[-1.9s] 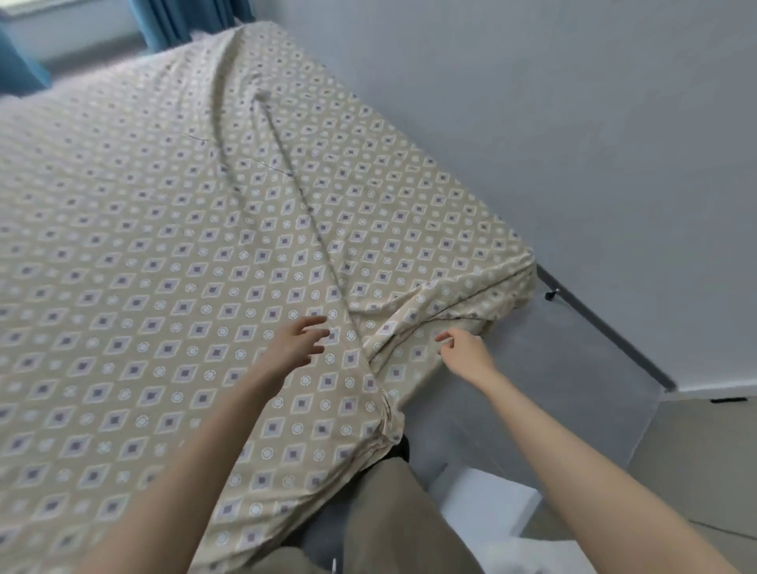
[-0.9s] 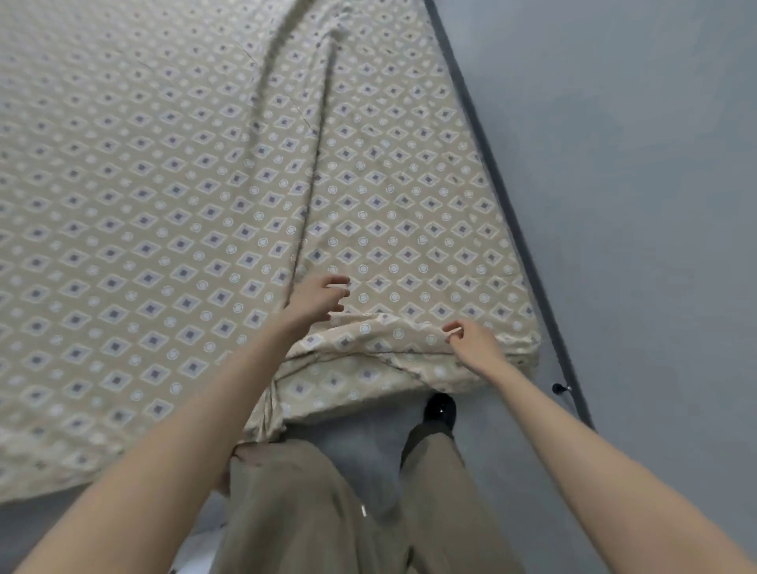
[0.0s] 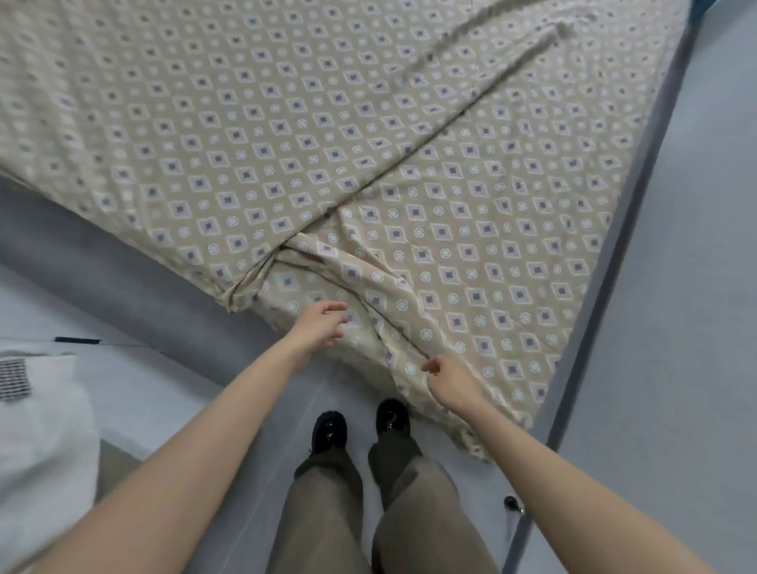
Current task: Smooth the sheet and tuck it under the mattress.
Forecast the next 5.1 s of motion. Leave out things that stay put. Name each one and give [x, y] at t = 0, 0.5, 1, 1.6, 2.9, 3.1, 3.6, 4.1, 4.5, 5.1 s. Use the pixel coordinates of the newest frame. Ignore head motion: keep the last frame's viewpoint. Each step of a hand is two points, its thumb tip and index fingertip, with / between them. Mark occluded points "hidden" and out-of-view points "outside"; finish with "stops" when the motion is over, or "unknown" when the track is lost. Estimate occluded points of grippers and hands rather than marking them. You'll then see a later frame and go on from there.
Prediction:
beige diamond-patterned sheet: [355, 166] [376, 232] [383, 237] [408, 283] [461, 303] [494, 307] [473, 332] [442, 346] [430, 316] [400, 277]
left hand: [341, 314]/[348, 306] [337, 326]/[342, 318] [349, 361]/[366, 318] [417, 441]/[417, 396] [415, 452]/[429, 443] [427, 455]/[440, 448] [414, 466]/[431, 448] [401, 452]/[413, 435] [417, 413]/[408, 398] [388, 367]/[385, 370]
right hand: [437, 375]/[423, 366] [390, 344]/[397, 335] [416, 387]/[407, 377] [496, 467]/[502, 454] [591, 523]/[595, 491] [654, 567]/[666, 564] [598, 548]/[585, 532] [532, 515]/[533, 495] [510, 449]/[508, 437] [487, 428]/[500, 388]

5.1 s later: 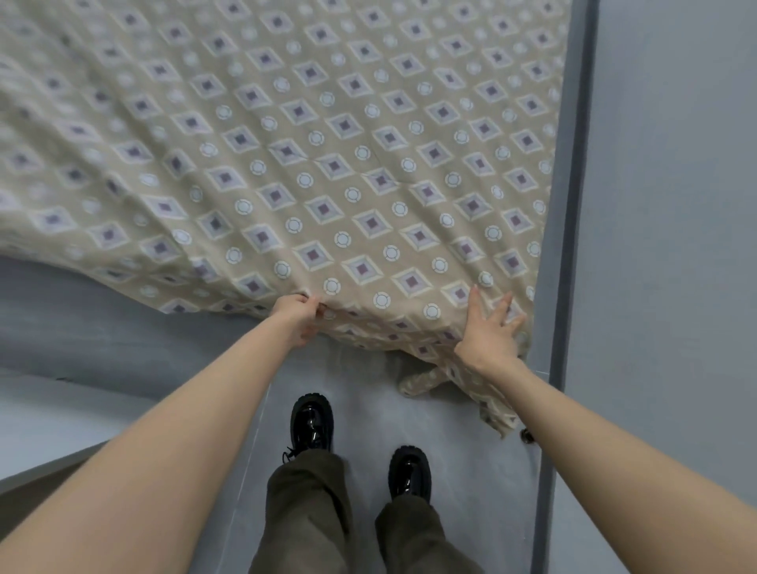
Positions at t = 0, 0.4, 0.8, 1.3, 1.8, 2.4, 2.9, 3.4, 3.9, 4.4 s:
beige diamond-patterned sheet: [296, 160] [227, 29] [227, 29] [227, 29] [227, 29] [227, 29] outside outside outside outside
left hand: [318, 297]/[319, 306] [248, 222]/[272, 219] outside outside outside outside outside outside outside outside
right hand: [473, 342]/[478, 286] [449, 258]/[446, 229] outside outside outside outside outside outside outside outside

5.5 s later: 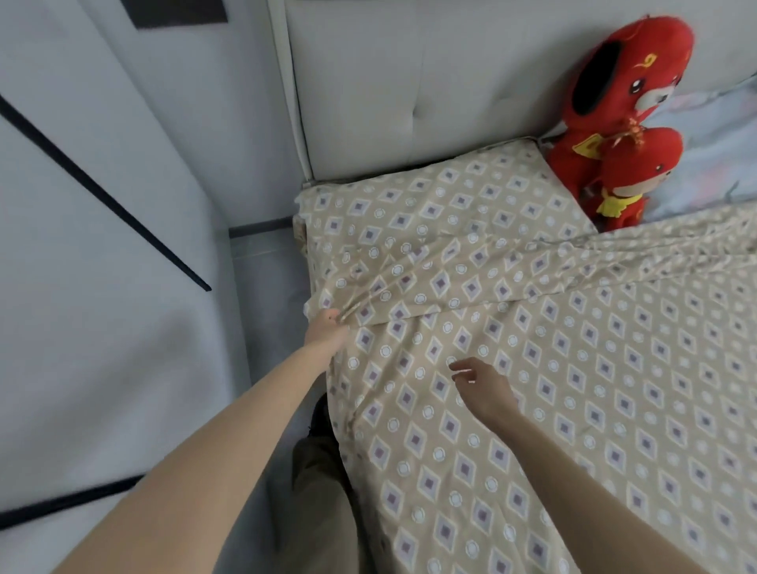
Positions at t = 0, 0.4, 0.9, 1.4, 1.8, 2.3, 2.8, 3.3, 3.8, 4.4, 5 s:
beige diamond-patterned sheet: [556, 391] [493, 325] [463, 311] [443, 318] [427, 312] [437, 329] [483, 371] [495, 409] [496, 423] [474, 415] [457, 408]
left hand: [347, 328]/[345, 314] [362, 276]/[343, 245] [309, 252]/[317, 257] [282, 253]/[295, 257] [299, 259]/[287, 263] [286, 277]/[291, 282] [306, 327]/[309, 319] [280, 419]/[300, 425] [312, 441]/[319, 425] [336, 337]/[338, 317] [313, 342]/[313, 360]
right hand: [466, 375]/[449, 365] [400, 321]/[404, 321] [395, 313]/[393, 297] [386, 345]/[389, 334] [336, 336]/[327, 318] [342, 327]/[331, 316] [389, 283]/[385, 294] [423, 377]/[424, 372] [417, 392]/[426, 399] [356, 423]/[360, 427] [336, 445]/[346, 436]

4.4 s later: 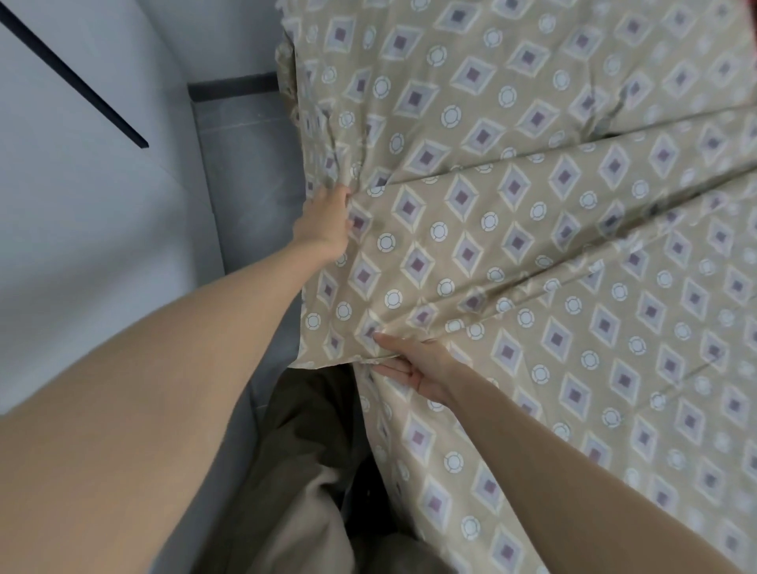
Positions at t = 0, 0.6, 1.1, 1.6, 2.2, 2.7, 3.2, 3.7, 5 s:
beige diamond-patterned sheet: [556, 337] [523, 327] [499, 325] [484, 314] [545, 319] [726, 325] [720, 318] [728, 335] [718, 333]
left hand: [341, 217]/[345, 189] [307, 225]/[308, 254] [306, 231]/[319, 251] [304, 237]/[311, 241] [322, 230]/[326, 219] [492, 165]/[498, 162] [526, 194]/[534, 191] [507, 233]/[524, 202] [590, 168]/[583, 164]
right hand: [371, 342]/[376, 347] [339, 369]/[353, 358] [324, 347]/[339, 351] [335, 345]/[343, 344] [331, 354]/[322, 357] [577, 305]/[567, 303] [632, 234]/[636, 245] [620, 259]/[605, 282] [623, 276]/[622, 281]

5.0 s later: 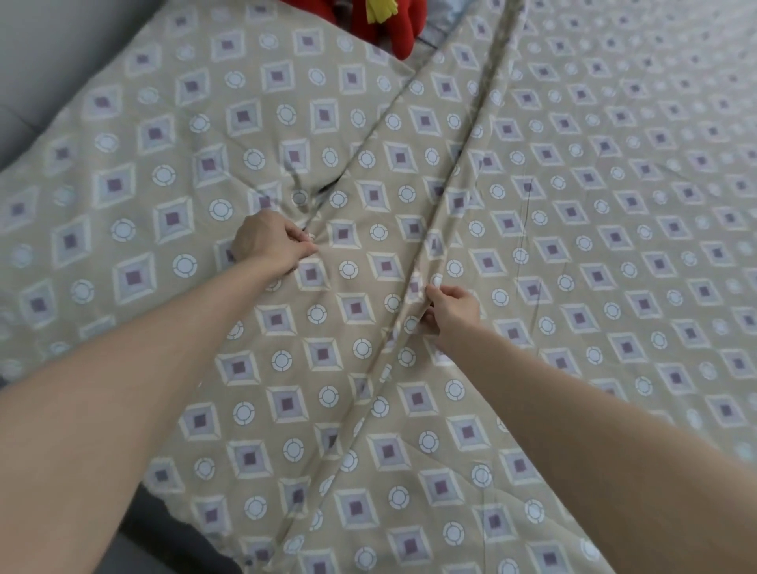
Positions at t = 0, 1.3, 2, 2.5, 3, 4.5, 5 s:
beige diamond-patterned sheet: [509, 308] [513, 332] [445, 372] [389, 416] [407, 415] [704, 362] [704, 362]
left hand: [317, 246]/[310, 246] [241, 303]/[229, 315] [164, 403]/[165, 441] [138, 455]/[141, 451] [97, 463]/[102, 449] unknown
right hand: [426, 290]/[428, 294] [359, 409]/[385, 427] [301, 505]/[307, 513] outside outside unknown

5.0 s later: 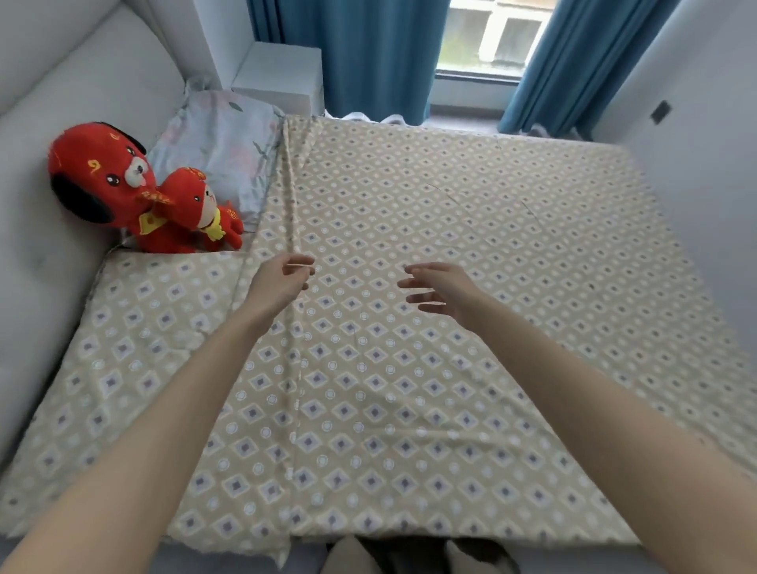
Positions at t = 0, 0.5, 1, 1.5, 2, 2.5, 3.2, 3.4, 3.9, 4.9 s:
beige diamond-patterned sheet: [450, 320] [450, 320] [450, 320] [429, 353] [426, 377] [414, 377] [462, 310] stops
left hand: [303, 268]/[313, 258] [400, 339]/[402, 330] [450, 433]/[437, 421] [434, 471]/[415, 457] [397, 533]/[374, 523] [392, 571]/[366, 566] [455, 533]/[430, 513] [520, 506]/[490, 478] outside outside
right hand: [414, 273]/[404, 272] [517, 353]/[507, 352] [536, 400]/[518, 386] [479, 413]/[463, 394] [454, 517]/[432, 516] [429, 539]/[405, 538] [505, 422]/[483, 425] [591, 397]/[569, 396] outside outside

